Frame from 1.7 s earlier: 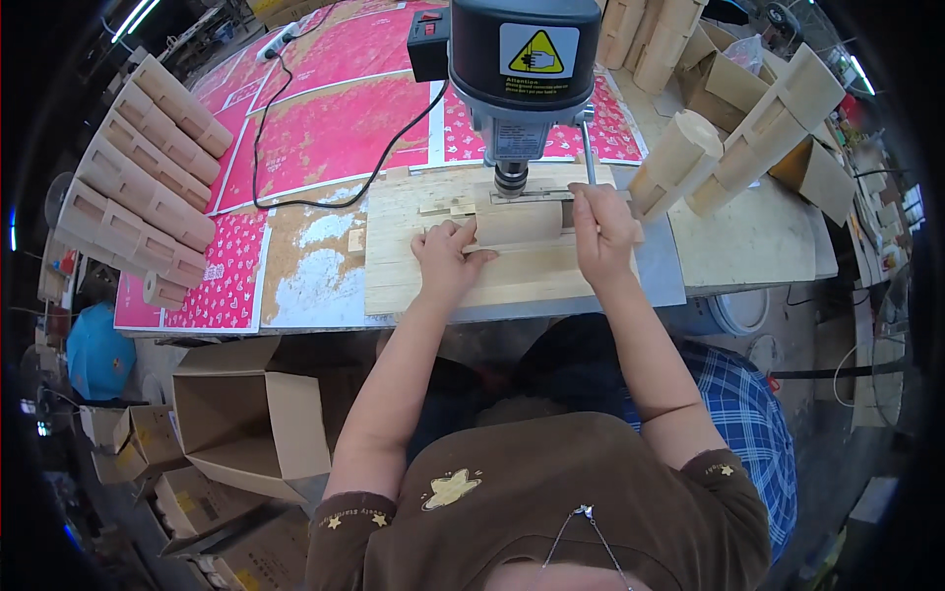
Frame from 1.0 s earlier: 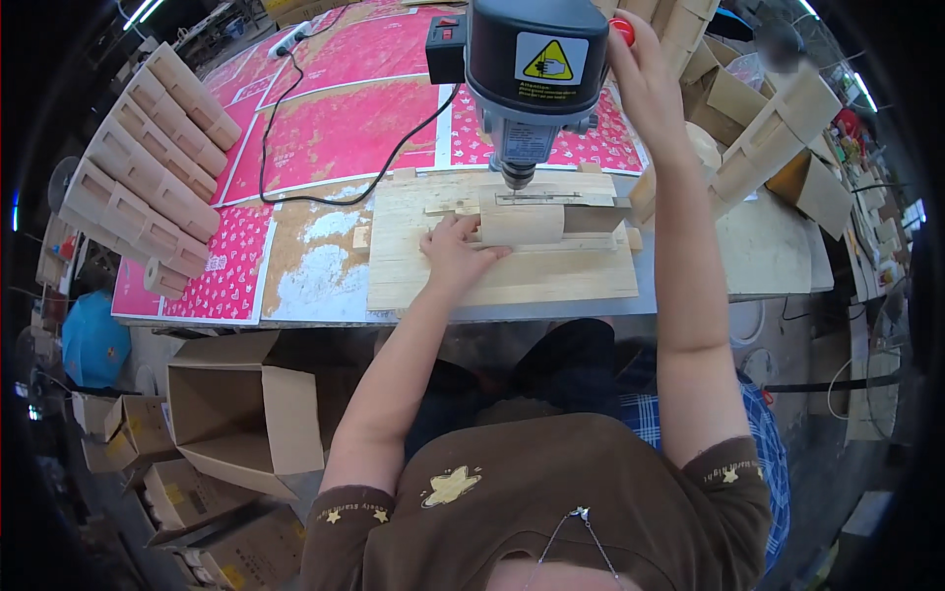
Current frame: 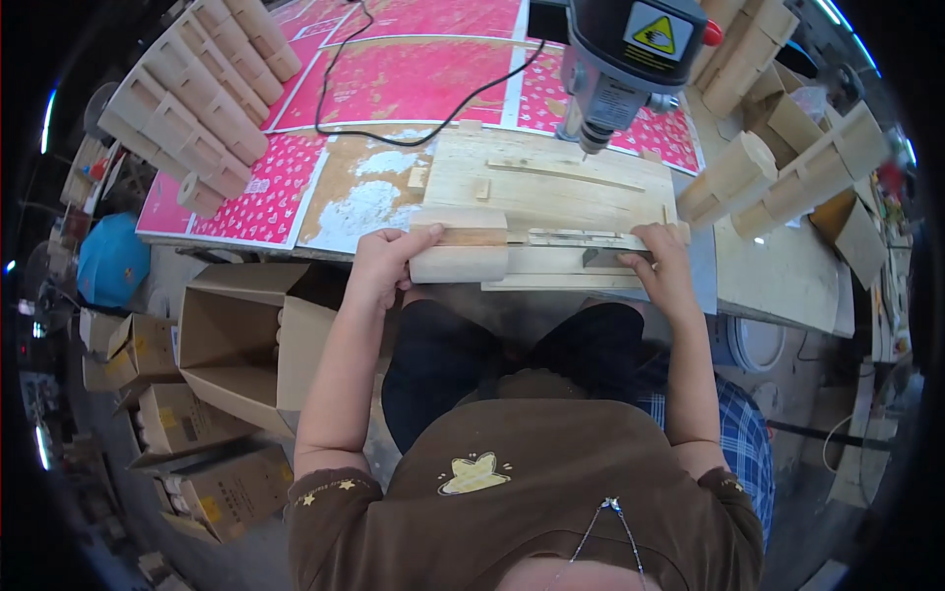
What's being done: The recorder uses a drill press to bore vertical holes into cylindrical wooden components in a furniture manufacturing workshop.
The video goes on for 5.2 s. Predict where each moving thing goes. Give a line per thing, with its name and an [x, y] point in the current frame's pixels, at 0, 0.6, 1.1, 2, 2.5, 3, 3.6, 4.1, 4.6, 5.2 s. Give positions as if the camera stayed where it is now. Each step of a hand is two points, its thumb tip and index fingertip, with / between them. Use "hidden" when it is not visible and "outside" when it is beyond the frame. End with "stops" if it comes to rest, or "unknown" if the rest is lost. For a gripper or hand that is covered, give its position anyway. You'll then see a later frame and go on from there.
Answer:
slotted wooden cylinder: [459, 247] [574, 232] [552, 183] [551, 183] [558, 184] [581, 189] [582, 189] [582, 187] [433, 217] [334, 195]
wooden sliding jig with metal guide: [569, 262] [602, 250] [592, 201] [594, 204] [599, 204] [622, 208] [622, 208] [621, 205] [567, 240] [561, 248]
drill press lever with red knob: [710, 34] [710, 34] [710, 34] [682, 186] [732, 93] [706, 161] [734, 128] [711, 33] stops
left hand: [435, 225]/[423, 248] [532, 217]/[526, 229] [521, 222]/[514, 187] [522, 219]/[514, 193] [527, 220]/[522, 192] [548, 224]/[544, 186] [550, 226]/[546, 186] [552, 217]/[542, 188] [407, 203]/[405, 218] [346, 207]/[316, 191]
right hand: [626, 257]/[636, 233] [639, 240]/[649, 218] [616, 198]/[625, 174] [668, 175]/[665, 172] [715, 73]/[715, 91] [694, 146]/[695, 166] [718, 110]/[709, 116] [641, 195]/[645, 171] [630, 241]/[634, 217] [623, 249]/[631, 223]

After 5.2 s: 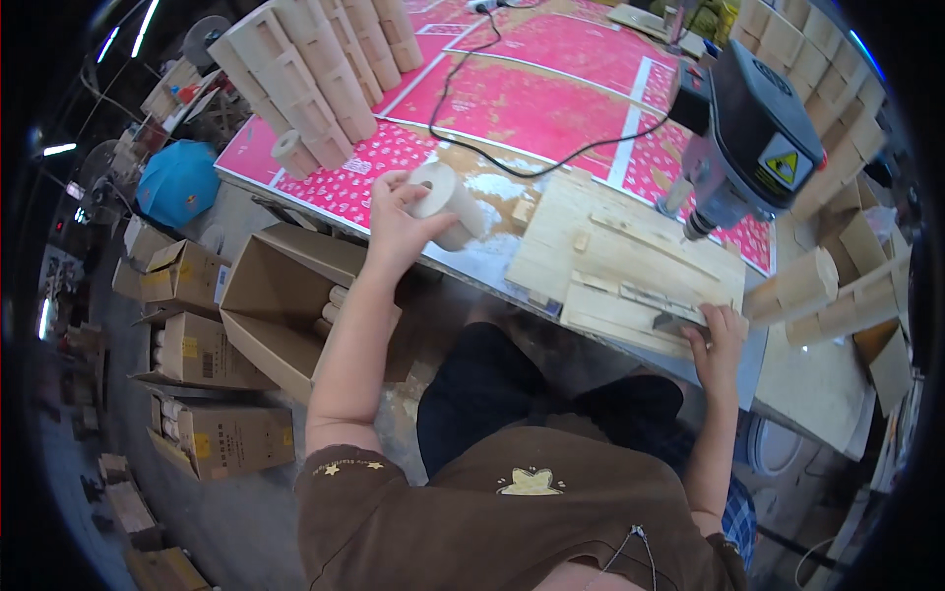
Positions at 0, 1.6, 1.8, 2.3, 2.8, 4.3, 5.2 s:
slotted wooden cylinder: [446, 204] [275, 134] stops
slotted wooden cylinder: [805, 281] [805, 281] [805, 281] [800, 277] [742, 323] [652, 301] [640, 256]
wooden sliding jig with metal guide: [638, 316] [650, 351] [666, 326] [681, 316] [628, 304] [686, 328] [674, 283]
left hand: [453, 219]/[426, 193] [373, 174]/[349, 160] [535, 259]/[532, 229] [623, 338]/[631, 306] [705, 365]/[715, 284] [637, 311]/[616, 258] [607, 281]/[614, 242]
right hand: [688, 330]/[703, 309] [699, 377]/[716, 357] [706, 354]/[723, 335] [803, 266]/[830, 255] [779, 345]/[789, 304] [699, 325]/[719, 303] [813, 146]/[818, 138]

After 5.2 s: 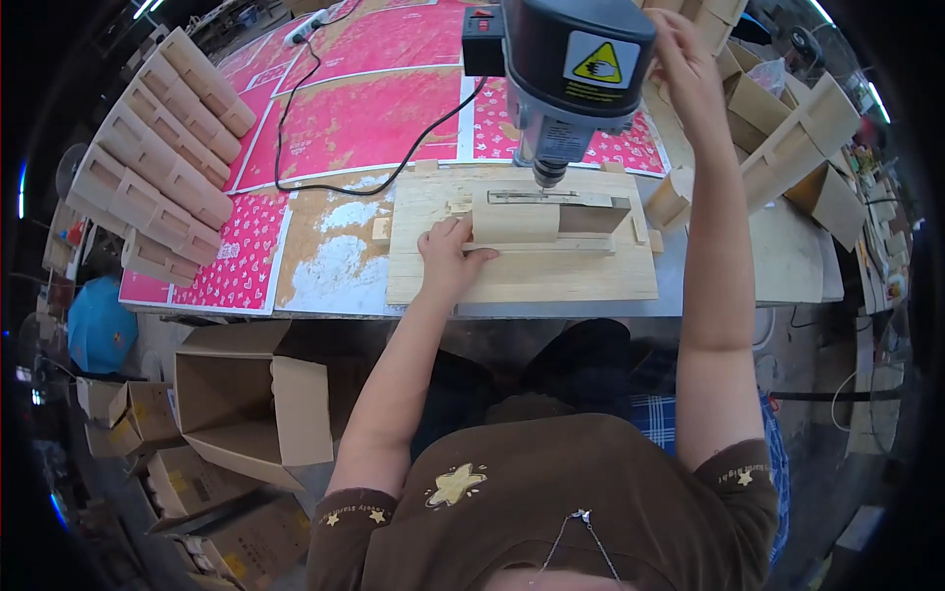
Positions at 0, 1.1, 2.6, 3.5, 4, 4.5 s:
slotted wooden cylinder: [517, 217] [512, 219] [534, 217] [452, 276] [486, 273] [531, 216]
wooden sliding jig with metal guide: [561, 229] [560, 232] [583, 228] [553, 278] [560, 279] [575, 232]
drill press lever with red knob: [654, 30] [679, 118] [642, 43] [658, 36] stops
left hand: [493, 257]/[483, 216] [494, 257]/[483, 222] [516, 253]/[507, 229] [427, 262]/[418, 284] [462, 247]/[459, 267] [514, 263]/[487, 218]
right hand: [653, 28]/[658, 19] [659, 117]/[657, 127] [635, 32]/[637, 37] [605, 264]/[608, 241] [607, 267]/[609, 246] [600, 220]/[602, 194]

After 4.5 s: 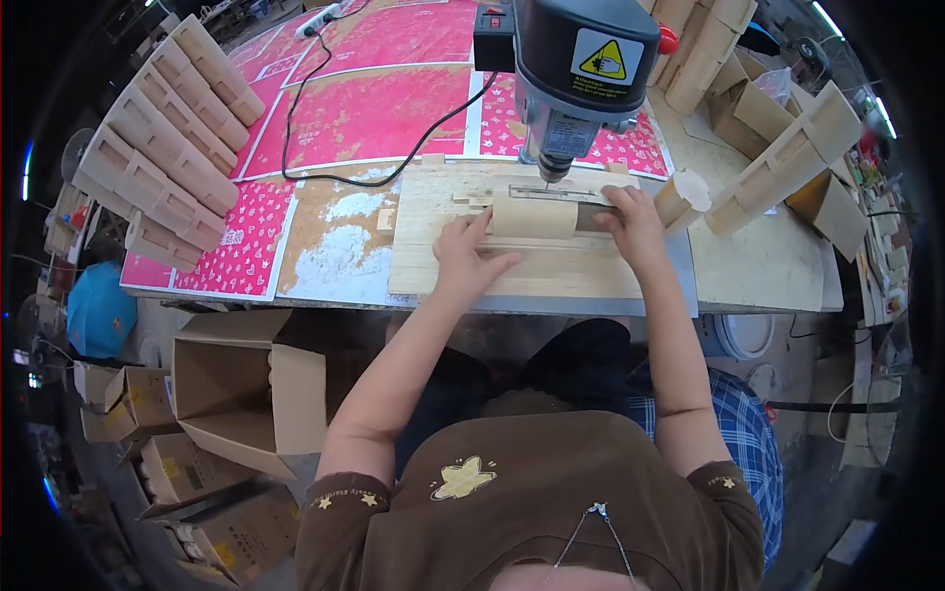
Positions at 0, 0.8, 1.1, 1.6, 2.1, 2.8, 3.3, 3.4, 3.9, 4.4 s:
slotted wooden cylinder: [534, 213] [517, 215] [514, 215] [510, 217] [517, 213] [545, 214] [545, 214] [545, 213] [529, 220] [430, 279]
wooden sliding jig with metal guide: [577, 229] [563, 228] [560, 226] [558, 228] [562, 226] [588, 228] [589, 228] [589, 227] [576, 236] [535, 280]
drill press lever with red knob: [666, 41] [677, 51] [667, 182] [623, 216] [670, 174] [655, 196] [678, 169] [683, 74] [666, 41] [666, 41]
left hand: [517, 258]/[492, 213] [490, 251]/[483, 216] [488, 250]/[482, 223] [487, 250]/[480, 221] [491, 249]/[483, 213] [518, 248]/[509, 216] [519, 248]/[510, 218] [519, 247]/[510, 220] [506, 251]/[497, 225] [398, 257]/[400, 281]
right hand: [602, 219]/[606, 193] [648, 24]/[647, 41] [652, 170]/[654, 166] [604, 205]/[606, 193] [649, 162]/[647, 169] [638, 185]/[636, 193] [654, 145]/[652, 157] [662, 52]/[657, 66] [606, 227]/[615, 211] [588, 272]/[597, 248]

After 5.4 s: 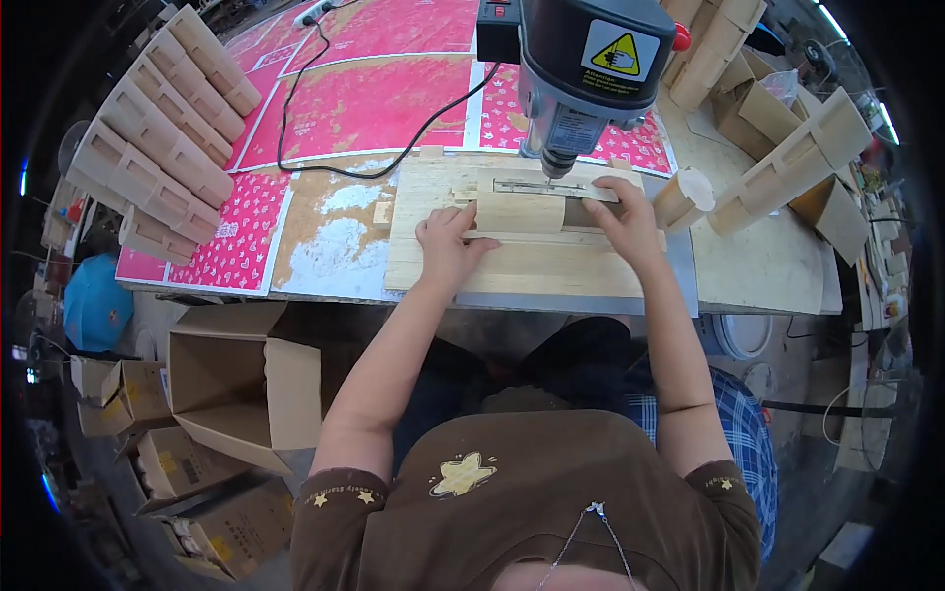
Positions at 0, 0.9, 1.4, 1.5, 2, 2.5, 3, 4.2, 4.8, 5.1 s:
slotted wooden cylinder: [520, 208] [520, 208] [524, 208] [548, 207] [551, 208] [551, 207] [556, 205] [101, 253] [110, 212] [112, 214]
wooden sliding jig with metal guide: [565, 223] [567, 223] [571, 222] [592, 223] [596, 224] [596, 223] [606, 221] [572, 300] [545, 309] [562, 311]
drill press lever with red knob: [679, 37] [646, 211] [704, 78] [678, 28] [656, 205] [708, 112] hidden hidden hidden hidden
left hand: [493, 246]/[477, 204] [491, 244]/[482, 210] [498, 244]/[488, 208] [517, 242]/[505, 206] [520, 245]/[512, 204] [523, 245]/[512, 207] [530, 238]/[511, 208] [100, 246]/[86, 244] [121, 208]/[90, 219] [137, 217]/[113, 240]
right hand: [587, 206]/[596, 183] [630, 195]/[626, 200] [684, 54]/[675, 65] [661, 6]/[653, 15] [633, 191]/[633, 201] [681, 88]/[676, 86] [632, 220]/[637, 186] [658, 266]/[661, 245] [639, 279]/[650, 261] [664, 293]/[677, 265]

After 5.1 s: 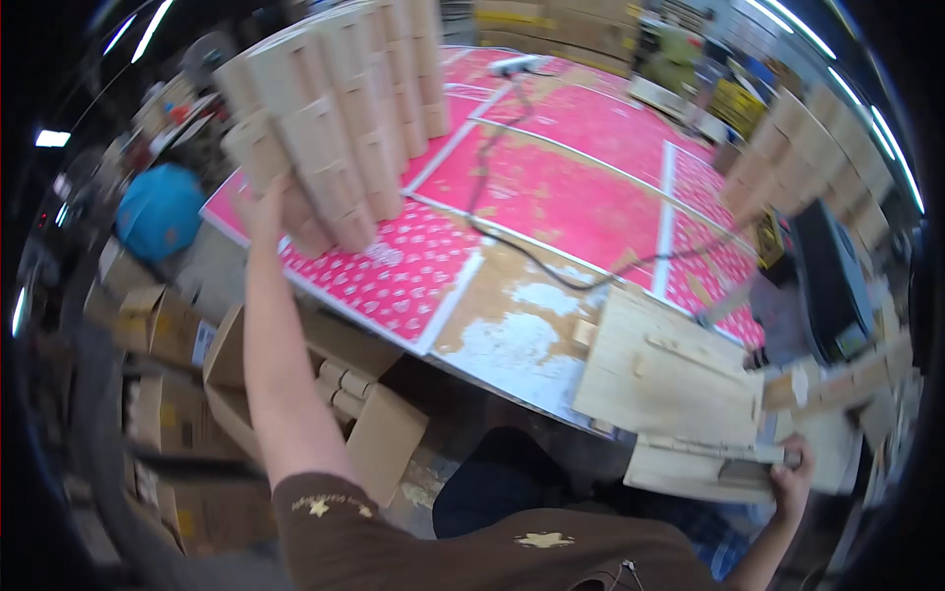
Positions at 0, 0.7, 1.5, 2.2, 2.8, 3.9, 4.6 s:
slotted wooden cylinder: [786, 389] [786, 389] [791, 443] [643, 413] [677, 418] [683, 363] [684, 363]
wooden sliding jig with metal guide: [704, 467] [699, 422] [747, 451] [693, 422] [699, 431] [709, 387] [711, 387]
drill press lever with red knob: hidden [854, 298] [854, 298] [854, 298] [854, 298] [854, 298] [786, 407]
left hand: [281, 174]/[236, 178] [652, 457]/[665, 437] [715, 465]/[720, 420] [632, 419]/[612, 370] [667, 445]/[656, 375] [646, 390]/[658, 357] [645, 389]/[658, 359]
right hand: [777, 469]/[783, 448] [739, 435]/[745, 417] [803, 469]/[828, 420] [728, 424]/[743, 405] [716, 429]/[735, 410] [854, 298]/[854, 280] [780, 396]/[778, 387]

